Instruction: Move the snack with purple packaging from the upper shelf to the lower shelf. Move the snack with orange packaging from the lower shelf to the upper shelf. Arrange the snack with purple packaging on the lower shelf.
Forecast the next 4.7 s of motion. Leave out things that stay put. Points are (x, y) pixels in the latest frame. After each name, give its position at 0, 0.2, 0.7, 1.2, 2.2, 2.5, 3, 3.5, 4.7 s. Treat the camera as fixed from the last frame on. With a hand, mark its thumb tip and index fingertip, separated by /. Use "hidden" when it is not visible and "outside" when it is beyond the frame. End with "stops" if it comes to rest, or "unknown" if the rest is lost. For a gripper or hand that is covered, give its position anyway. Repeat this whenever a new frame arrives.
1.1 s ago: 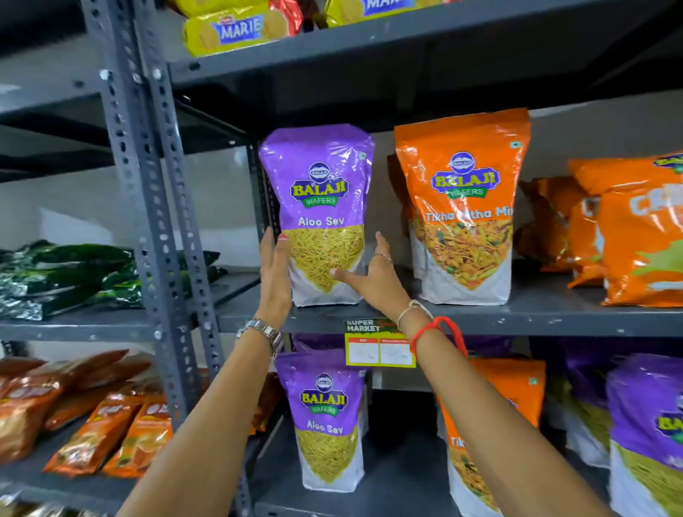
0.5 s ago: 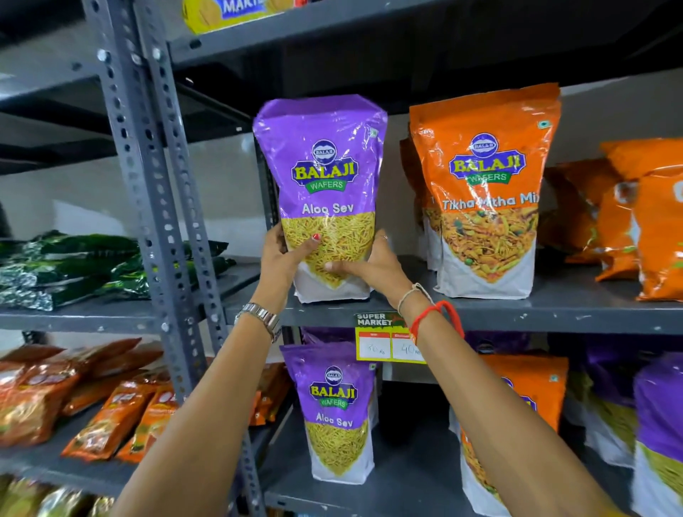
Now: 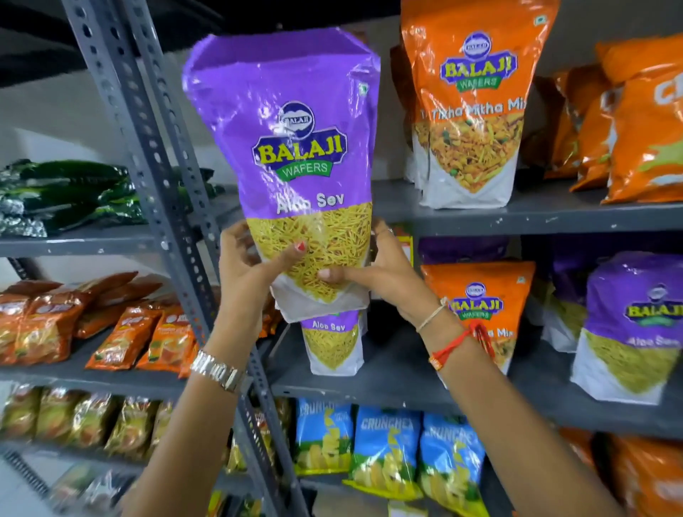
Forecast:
purple Balaji Aloo Sev bag: (296, 176) (325, 272) (369, 337) (382, 324) stops
orange Balaji Tikha Mitha Mix bag: (478, 318) (478, 318) (478, 318) (478, 318) (481, 325) (479, 316) (384, 152) (316, 98) (312, 186)
left hand: (302, 248)/(263, 223) (337, 339)/(296, 315) (385, 390)/(349, 368) (396, 363)/(357, 349) (479, 355)/(460, 341) (471, 357)/(458, 341) (379, 211)/(368, 206) (311, 116)/(304, 130) (281, 215)/(268, 212)
right hand: (324, 277)/(348, 228) (353, 355)/(367, 302) (394, 399)/(400, 356) (403, 377)/(412, 339) (483, 371)/(505, 355) (491, 373)/(514, 356) (395, 240)/(427, 227) (318, 135)/(349, 146) (398, 229)/(410, 213)

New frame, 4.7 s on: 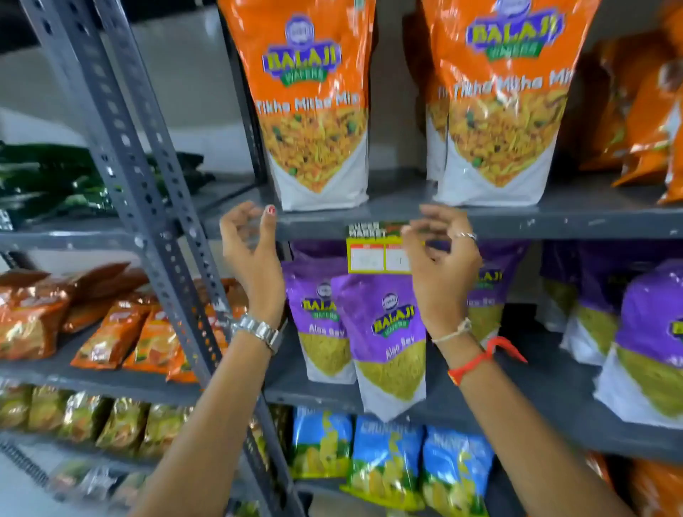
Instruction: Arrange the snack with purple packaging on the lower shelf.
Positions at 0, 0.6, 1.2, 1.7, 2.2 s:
purple Balaji Aloo Sev bag: (386, 338) (383, 331) (459, 316) (479, 321) (487, 322)
left hand: (269, 210)/(254, 207) (360, 361)/(351, 361) (423, 334)/(432, 334) (441, 337)/(456, 339) (449, 338)/(466, 342)
right hand: (408, 229)/(424, 211) (411, 348)/(412, 345) (477, 346)/(478, 341) (494, 353)/(497, 349) (505, 351)/(504, 348)

